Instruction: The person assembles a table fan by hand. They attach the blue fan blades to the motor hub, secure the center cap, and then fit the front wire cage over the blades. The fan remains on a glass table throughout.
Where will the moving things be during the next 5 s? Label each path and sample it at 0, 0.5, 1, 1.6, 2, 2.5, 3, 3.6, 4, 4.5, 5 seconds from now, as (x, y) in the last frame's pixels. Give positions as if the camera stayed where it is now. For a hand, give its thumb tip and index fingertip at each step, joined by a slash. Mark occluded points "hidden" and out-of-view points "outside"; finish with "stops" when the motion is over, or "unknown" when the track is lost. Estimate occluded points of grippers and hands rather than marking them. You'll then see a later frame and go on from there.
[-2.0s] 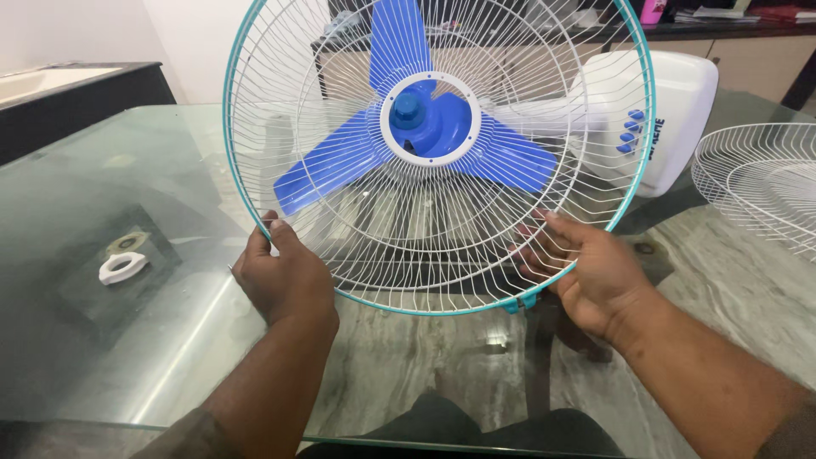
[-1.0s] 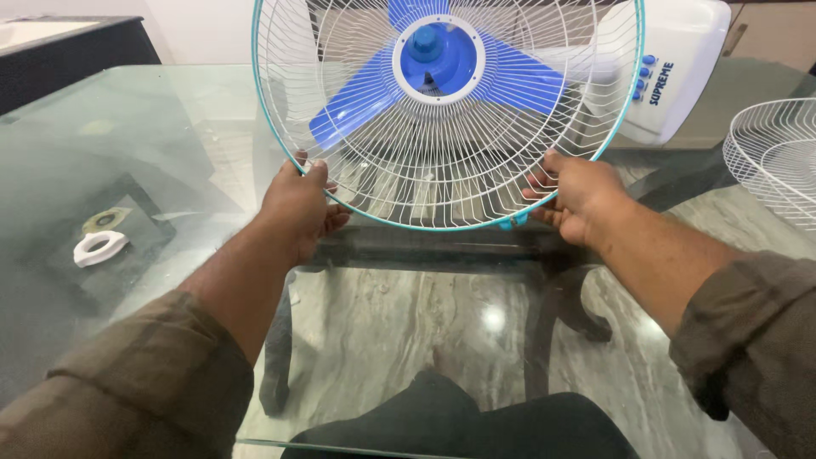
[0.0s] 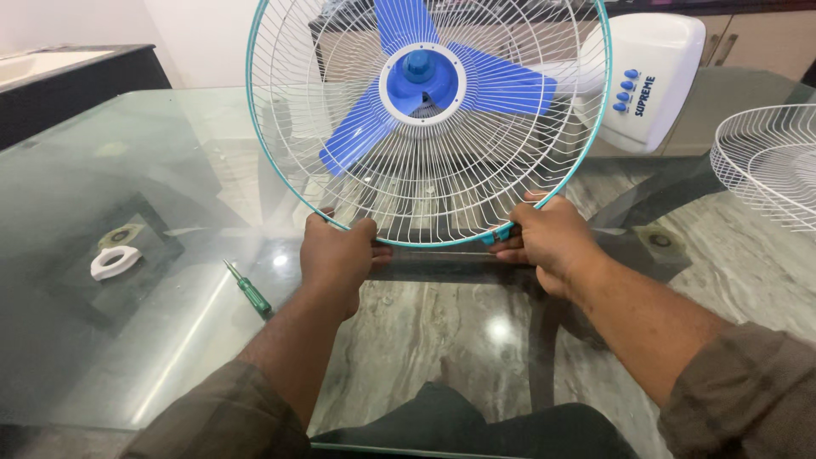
white wire fan cage with teal rim: (425, 85) (428, 87) (430, 88) (425, 99) (425, 103) (428, 102) (446, 97) stops
left hand: (372, 228)/(343, 212) (374, 232)/(340, 213) (354, 222)/(348, 218) (326, 216)/(305, 216) (295, 209)/(293, 204) (311, 212)/(308, 219) (358, 231)/(365, 236) (347, 222)/(340, 226) (377, 235)/(377, 236) (363, 225)/(372, 230) (365, 228)/(367, 231)
right hand: (513, 214)/(521, 195) (515, 216)/(534, 195) (541, 199)/(536, 199) (546, 206)/(551, 202) (549, 211)/(555, 207) (562, 200)/(573, 191) (546, 215)/(586, 184) (539, 199)/(580, 190) (515, 209)/(577, 198) (529, 216)/(575, 185) (523, 217)/(577, 184)

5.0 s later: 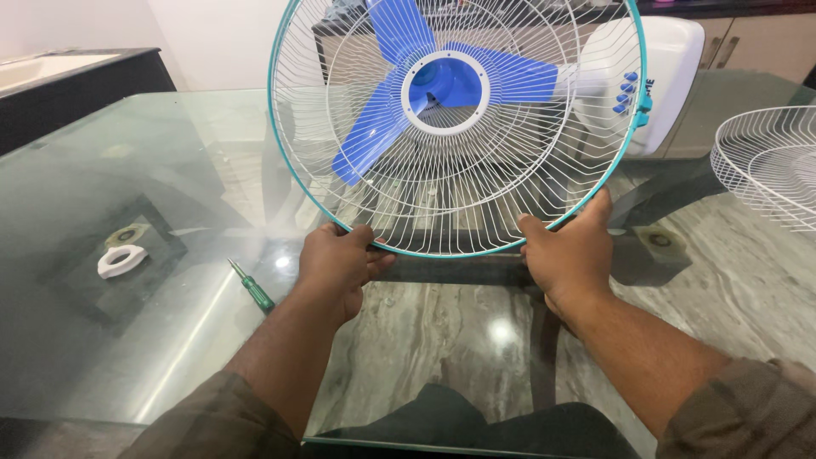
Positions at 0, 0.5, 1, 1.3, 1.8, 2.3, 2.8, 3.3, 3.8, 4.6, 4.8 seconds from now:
white wire fan cage with teal rim: (446, 93) (448, 94) (442, 93) (443, 95) (441, 93) (444, 96) (430, 91) (438, 93) (428, 95) stops
left hand: (366, 227)/(369, 230) (352, 222)/(347, 221) (372, 233)/(366, 230) (342, 221)/(336, 218) (360, 229)/(368, 236) (366, 228)/(368, 233) (365, 233)/(365, 233) (363, 230)/(354, 228) stops
right hand: (523, 216)/(576, 183) (548, 202)/(596, 188) (522, 214)/(568, 174) (560, 196)/(593, 193) (515, 207)/(575, 175) (532, 219)/(577, 171) (501, 218)/(594, 174) (533, 216)/(594, 172) (509, 217)/(590, 174) (506, 222)/(600, 170) (506, 219)/(601, 172)

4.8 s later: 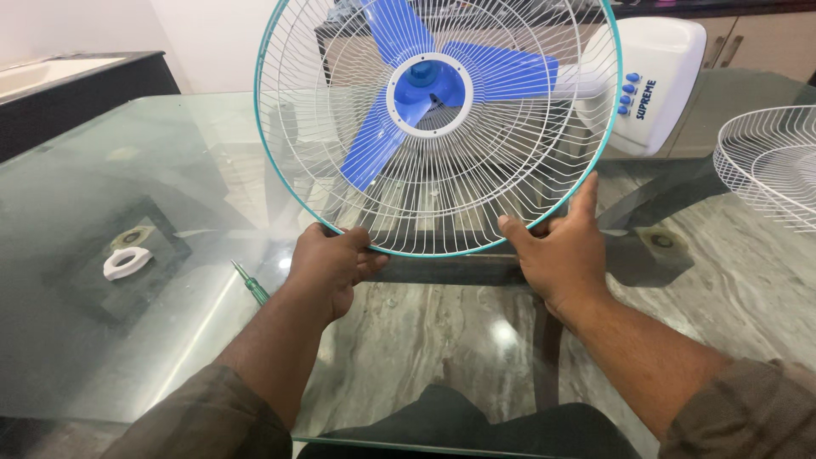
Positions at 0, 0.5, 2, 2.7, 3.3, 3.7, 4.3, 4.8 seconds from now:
left hand: (366, 235)/(355, 233) (342, 222)/(353, 228) (346, 227)/(353, 229) (356, 231)/(361, 239) (360, 231)/(362, 237) (356, 232)/(351, 234) (343, 227)/(339, 227) (360, 230)/(354, 236)
right hand: (506, 221)/(601, 174) (556, 199)/(595, 178) (547, 203)/(578, 183) (531, 208)/(573, 175) (530, 219)/(595, 175) (542, 202)/(582, 182) (550, 203)/(603, 179) (516, 216)/(587, 172)

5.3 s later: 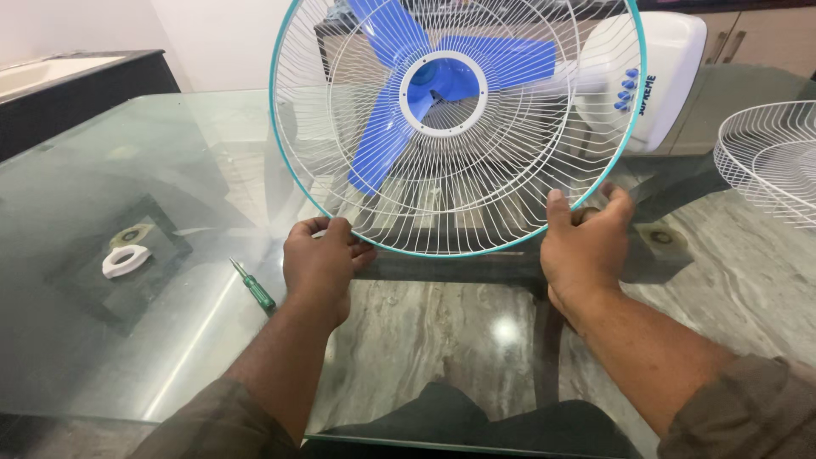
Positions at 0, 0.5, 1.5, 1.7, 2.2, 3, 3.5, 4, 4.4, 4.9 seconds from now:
left hand: (345, 223)/(339, 224) (350, 227)/(343, 231) (343, 222)/(346, 227) (345, 226)/(344, 224) (360, 228)/(362, 232) (363, 230)/(361, 232) (357, 225)/(350, 229) (358, 231)/(362, 233) (352, 223)/(354, 229) (362, 228)/(368, 237)
right hand: (547, 196)/(596, 180) (527, 215)/(584, 172) (546, 196)/(589, 162) (553, 191)/(594, 181) (522, 208)/(577, 186) (519, 205)/(569, 184) (567, 189)/(612, 179) (537, 210)/(581, 188) (554, 199)/(591, 184) (533, 209)/(579, 194)

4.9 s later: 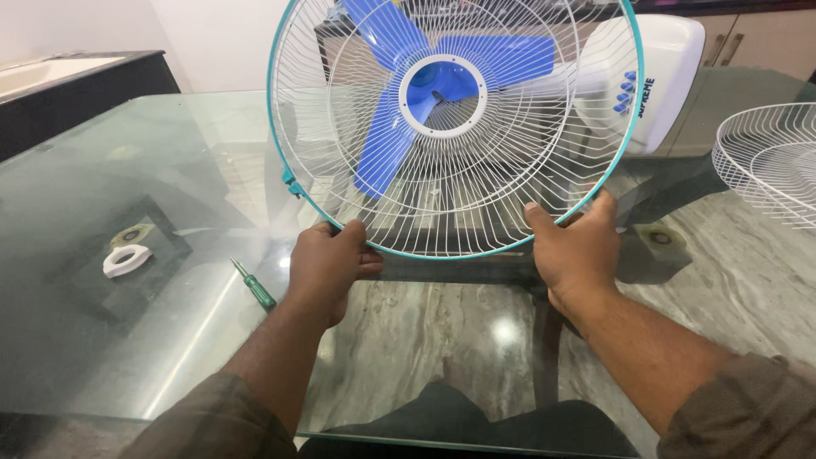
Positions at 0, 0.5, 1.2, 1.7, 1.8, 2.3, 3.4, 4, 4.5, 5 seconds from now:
left hand: (361, 228)/(367, 238) (361, 228)/(365, 235) (357, 231)/(329, 226) (360, 228)/(353, 235) (360, 228)/(351, 235) (357, 225)/(351, 229) (348, 222)/(353, 233) stops
right hand: (531, 209)/(577, 195) (529, 217)/(580, 186) (527, 216)/(569, 202) (538, 202)/(583, 192) (529, 207)/(575, 194) (559, 199)/(595, 192) (549, 199)/(587, 193) (532, 214)/(573, 194) stops

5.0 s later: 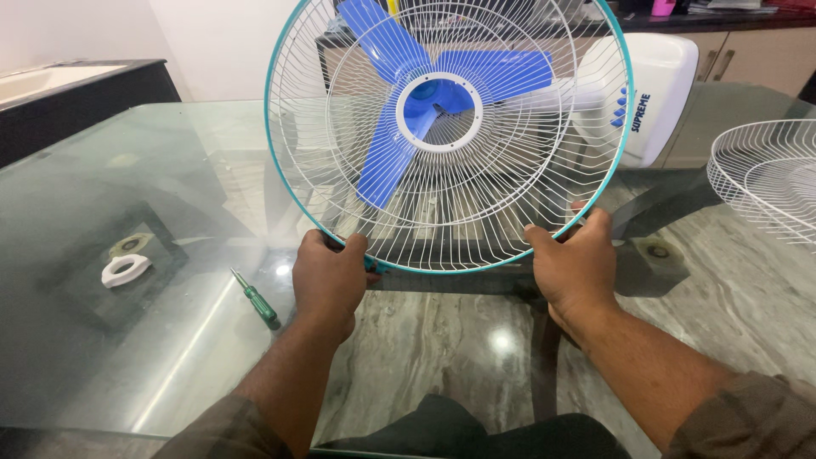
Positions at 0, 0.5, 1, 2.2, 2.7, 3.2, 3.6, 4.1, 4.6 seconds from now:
white wire fan cage with teal rim: (440, 113) (439, 112) (441, 113) (440, 113) (440, 113) (439, 114) (437, 114) (432, 112) (420, 111)
left hand: (362, 239)/(352, 246) (357, 235)/(351, 245) (357, 238)/(352, 244) (354, 237)/(352, 243) (355, 239)/(351, 244) (355, 237)/(350, 246) (356, 238)/(349, 245) (361, 233)/(326, 223) (358, 235)/(306, 218)
right hand: (529, 227)/(569, 208) (529, 227)/(569, 206) (529, 229)/(569, 208) (528, 227)/(570, 206) (528, 227)/(568, 207) (527, 228)/(568, 208) (526, 227)/(566, 207) (516, 228)/(556, 213) (500, 226)/(543, 216)

